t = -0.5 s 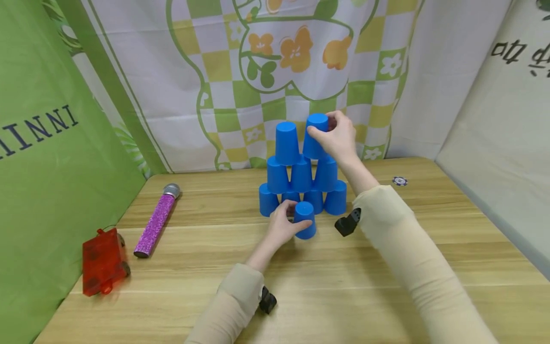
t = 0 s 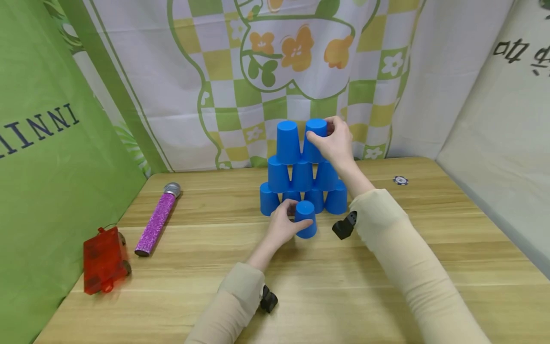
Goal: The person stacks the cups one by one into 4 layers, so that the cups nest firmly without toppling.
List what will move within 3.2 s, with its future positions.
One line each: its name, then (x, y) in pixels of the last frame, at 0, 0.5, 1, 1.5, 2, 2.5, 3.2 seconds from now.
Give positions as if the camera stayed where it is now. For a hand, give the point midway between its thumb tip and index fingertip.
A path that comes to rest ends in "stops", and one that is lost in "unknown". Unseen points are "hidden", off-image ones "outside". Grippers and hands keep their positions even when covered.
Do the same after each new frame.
blue plastic cup: (305, 220) (305, 220) (302, 219) (286, 204) (271, 175) (278, 123) (299, 96)
left hand: (308, 211) (309, 211) (305, 210) (288, 196) (275, 164) (280, 111) (302, 83)
right hand: (319, 129) (320, 129) (329, 130) (362, 143) (354, 182) (343, 191) (341, 192)

